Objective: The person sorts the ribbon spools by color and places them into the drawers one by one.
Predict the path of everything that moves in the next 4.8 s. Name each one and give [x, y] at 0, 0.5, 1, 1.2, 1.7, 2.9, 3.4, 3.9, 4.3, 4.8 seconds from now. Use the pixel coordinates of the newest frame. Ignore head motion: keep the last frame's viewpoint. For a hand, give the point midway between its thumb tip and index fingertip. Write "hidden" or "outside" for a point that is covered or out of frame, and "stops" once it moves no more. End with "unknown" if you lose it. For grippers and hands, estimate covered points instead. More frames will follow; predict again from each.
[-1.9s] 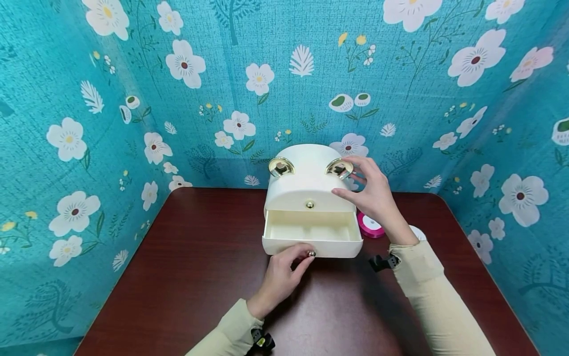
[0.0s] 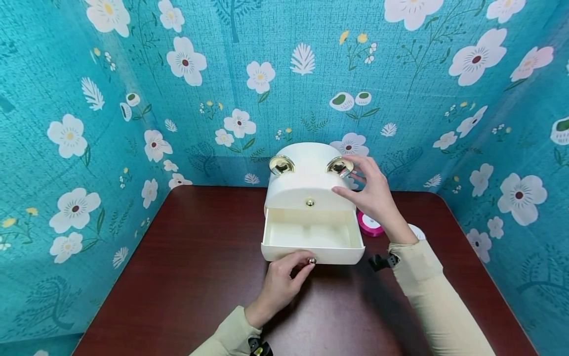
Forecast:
pink ribbon spool: [371, 222] [371, 222] [371, 222] [371, 222] [374, 221] [371, 221] [370, 221] [370, 218] [368, 214] [370, 209]
right hand: [343, 173] [369, 171] [382, 201] [382, 211] [379, 218] [377, 223] [376, 223] [375, 219] [372, 216] [376, 211]

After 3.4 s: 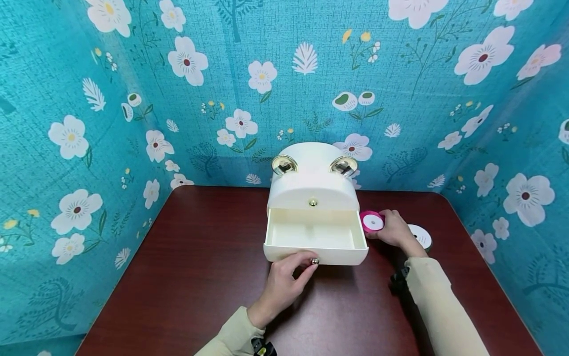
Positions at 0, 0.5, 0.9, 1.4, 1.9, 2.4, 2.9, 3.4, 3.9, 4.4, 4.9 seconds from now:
pink ribbon spool: [373, 222] [373, 220] [372, 216] [374, 210] [377, 203] [372, 204] [366, 208] [357, 217] [342, 225] [335, 228] [328, 228]
right hand: [379, 224] [378, 220] [376, 217] [379, 212] [385, 205] [380, 207] [375, 212] [366, 219] [349, 227] [341, 229] [334, 230]

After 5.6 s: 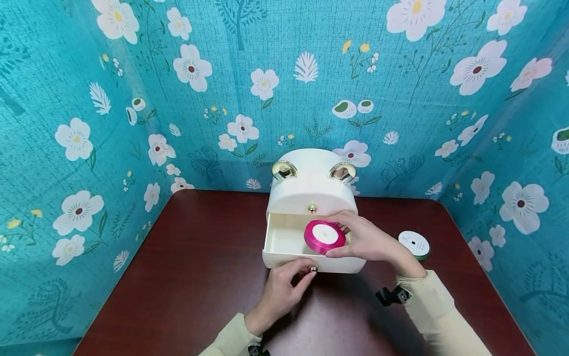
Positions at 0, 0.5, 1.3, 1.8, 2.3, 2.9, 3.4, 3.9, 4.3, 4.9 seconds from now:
pink ribbon spool: [325, 236] [325, 242] [309, 237] stops
right hand: [329, 239] [328, 243] [330, 242] [330, 240] [335, 229] [351, 191] [344, 194] [344, 194] [344, 193] [349, 185]

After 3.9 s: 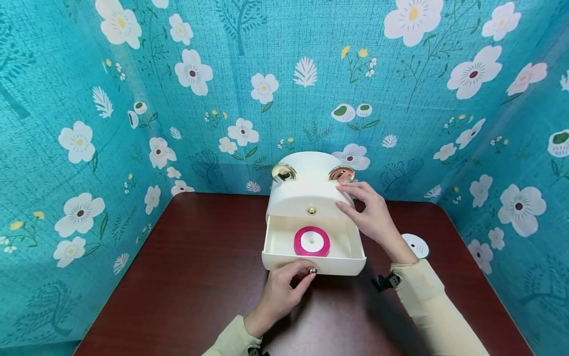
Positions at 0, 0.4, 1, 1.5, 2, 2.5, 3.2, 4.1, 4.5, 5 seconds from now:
cream middle drawer with gold knob: [314, 249] [314, 249] [313, 249] [311, 249] [311, 248] [312, 247] [312, 244] [312, 241] stops

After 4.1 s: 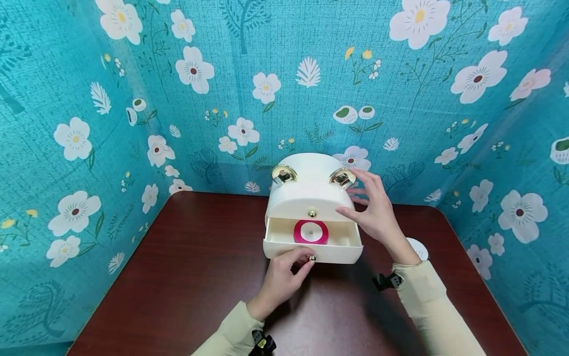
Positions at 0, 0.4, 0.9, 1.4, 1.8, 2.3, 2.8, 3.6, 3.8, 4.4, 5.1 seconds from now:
cream middle drawer with gold knob: [312, 243] [312, 241] [312, 239] [312, 236] [311, 235] [312, 234] [311, 233] [312, 229] stops
left hand: [319, 260] [319, 256] [319, 253] [319, 248] [319, 244] [319, 242] [318, 239] [318, 235] [318, 234] [318, 234] [308, 241]

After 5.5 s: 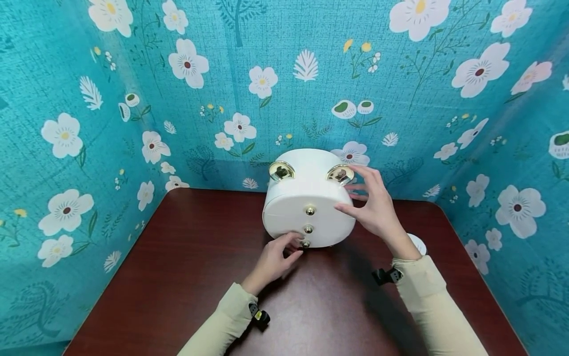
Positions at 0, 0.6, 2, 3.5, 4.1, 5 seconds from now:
left hand: [308, 245] [312, 248] [313, 246] [314, 251] [314, 255] [314, 259]

